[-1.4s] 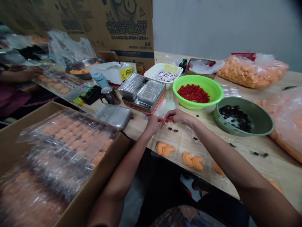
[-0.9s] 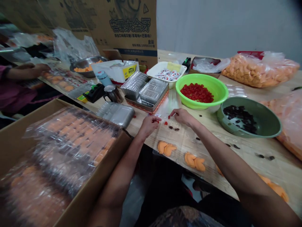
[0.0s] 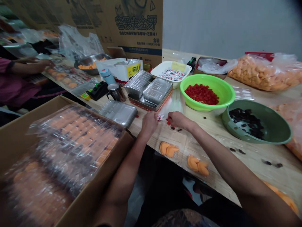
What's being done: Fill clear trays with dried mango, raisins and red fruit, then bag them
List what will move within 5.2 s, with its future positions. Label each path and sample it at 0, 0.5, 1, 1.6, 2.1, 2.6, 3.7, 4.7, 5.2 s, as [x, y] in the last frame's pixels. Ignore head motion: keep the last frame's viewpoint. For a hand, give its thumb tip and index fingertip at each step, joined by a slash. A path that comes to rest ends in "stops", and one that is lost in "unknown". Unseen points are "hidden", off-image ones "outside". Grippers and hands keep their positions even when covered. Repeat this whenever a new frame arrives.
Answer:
red dried fruit pieces: [169, 122] [175, 125] [176, 125] [176, 125] [176, 125] [176, 125] [176, 125] [176, 125] hidden
left hand: [156, 116]/[158, 117] [165, 122]/[168, 122] [165, 122]/[166, 122] [168, 127]/[169, 127] [180, 126]/[181, 127] [189, 124]/[190, 124] [203, 135]/[206, 137] [206, 136]/[205, 137] [197, 134]/[196, 136]
right hand: [170, 121]/[169, 120] [178, 126]/[175, 124] [184, 121]/[182, 122] [202, 127]/[196, 121] [205, 133]/[199, 132] [202, 134]/[194, 129] [222, 134]/[213, 130] [224, 150]/[210, 145] [213, 101]/[205, 96]

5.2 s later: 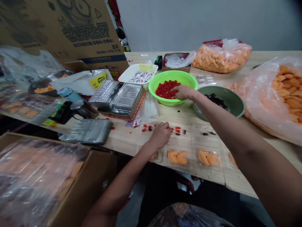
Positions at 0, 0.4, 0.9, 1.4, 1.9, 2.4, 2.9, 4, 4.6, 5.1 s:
red dried fruit pieces: hidden hidden [174, 97] [199, 122] [214, 131] [211, 132] [231, 125] [218, 130] [226, 131] [218, 130]
left hand: [169, 131]/[170, 133] [161, 128]/[163, 130] [155, 123]/[157, 119] [190, 123]/[188, 121] [184, 127]/[186, 128] [184, 134]/[186, 134] [215, 124]/[215, 122] [200, 135]/[200, 137] [129, 124]/[127, 123] [198, 130]/[197, 132]
right hand: [178, 96]/[172, 93] [169, 99]/[169, 98] [169, 94]/[172, 94] [200, 122]/[200, 122] [215, 131]/[215, 130] [212, 132]/[211, 131] [231, 126]/[230, 126] [214, 133]/[211, 133] [225, 130]/[224, 129] [218, 130]/[214, 125]

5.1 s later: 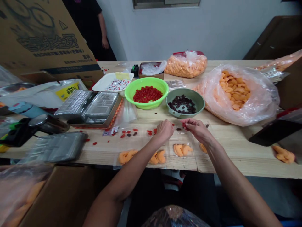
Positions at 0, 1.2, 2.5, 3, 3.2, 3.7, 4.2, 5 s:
red dried fruit pieces: hidden hidden hidden hidden hidden [153, 113] [186, 126] hidden
left hand: [171, 128]/[171, 130] [180, 124]/[180, 121] [148, 103]/[149, 99] [148, 98]/[147, 97] [146, 91]/[145, 92] [153, 114]/[153, 108] [187, 128]/[187, 123] [178, 125]/[178, 125]
right hand: [184, 125]/[181, 122] [180, 129]/[175, 124] [181, 126]/[177, 125] [200, 122]/[195, 123] [189, 126]/[184, 127] [189, 127]/[183, 122] [187, 127]/[185, 125] [192, 128]/[185, 124]

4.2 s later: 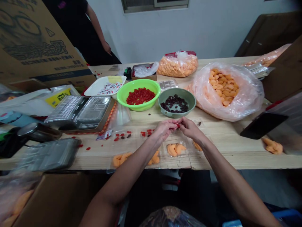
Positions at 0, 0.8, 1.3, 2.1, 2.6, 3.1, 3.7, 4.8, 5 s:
red dried fruit pieces: [177, 125] hidden hidden [192, 122] [194, 122] stops
left hand: [177, 127]/[178, 122] [170, 125]/[171, 125] [176, 124]/[176, 125] [194, 125]/[198, 124] [195, 120]/[201, 119] [203, 122]/[209, 120] [197, 123]/[196, 124] [180, 128]/[182, 131] [167, 138]/[169, 139]
right hand: [178, 127]/[176, 125] [184, 127]/[177, 123] [181, 130]/[176, 128] [210, 133]/[207, 126] [212, 133]/[208, 127] [210, 132]/[203, 125] [211, 136]/[203, 125] [208, 133]/[199, 125] [205, 132]/[196, 124]

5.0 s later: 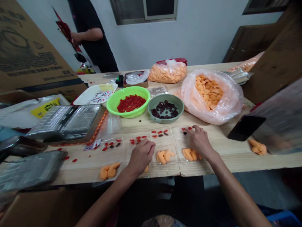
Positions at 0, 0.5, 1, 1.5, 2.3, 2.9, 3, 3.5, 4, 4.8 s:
red dried fruit pieces: hidden hidden hidden hidden [120, 109] [187, 120] [190, 125] [201, 128] [201, 132] [203, 129]
left hand: [152, 146]/[156, 147] [90, 173]/[91, 166] [92, 174]/[95, 167] [100, 144]/[104, 142] [119, 108]/[120, 109] [158, 131]/[158, 134] [168, 131]/[169, 135] [175, 128]/[176, 131] [179, 131]/[179, 134] [177, 128]/[176, 130]
right hand: [192, 137]/[184, 129] [150, 113]/[145, 110] [129, 116]/[130, 113] [129, 115]/[130, 114] [115, 111]/[120, 110] [180, 122]/[185, 125] [183, 126]/[188, 128] [195, 129]/[197, 133] [195, 132]/[198, 135] [198, 130]/[200, 133]

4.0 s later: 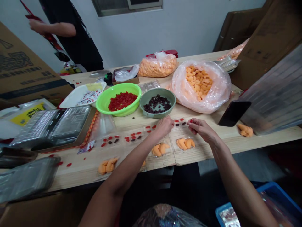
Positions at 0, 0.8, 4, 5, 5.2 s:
small white sachet: hidden hidden [90, 127] [87, 164] [87, 164]
small white sachet: hidden hidden [111, 127] [97, 145] [94, 149]
left hand: [172, 124]/[173, 127] [170, 121]/[170, 123] [113, 121]/[116, 123] [95, 142]/[95, 140] [88, 150]/[93, 145]
right hand: [187, 123]/[190, 126] [189, 121]/[192, 124] [112, 118]/[113, 118] [116, 136]/[115, 130] [120, 134]/[119, 130]

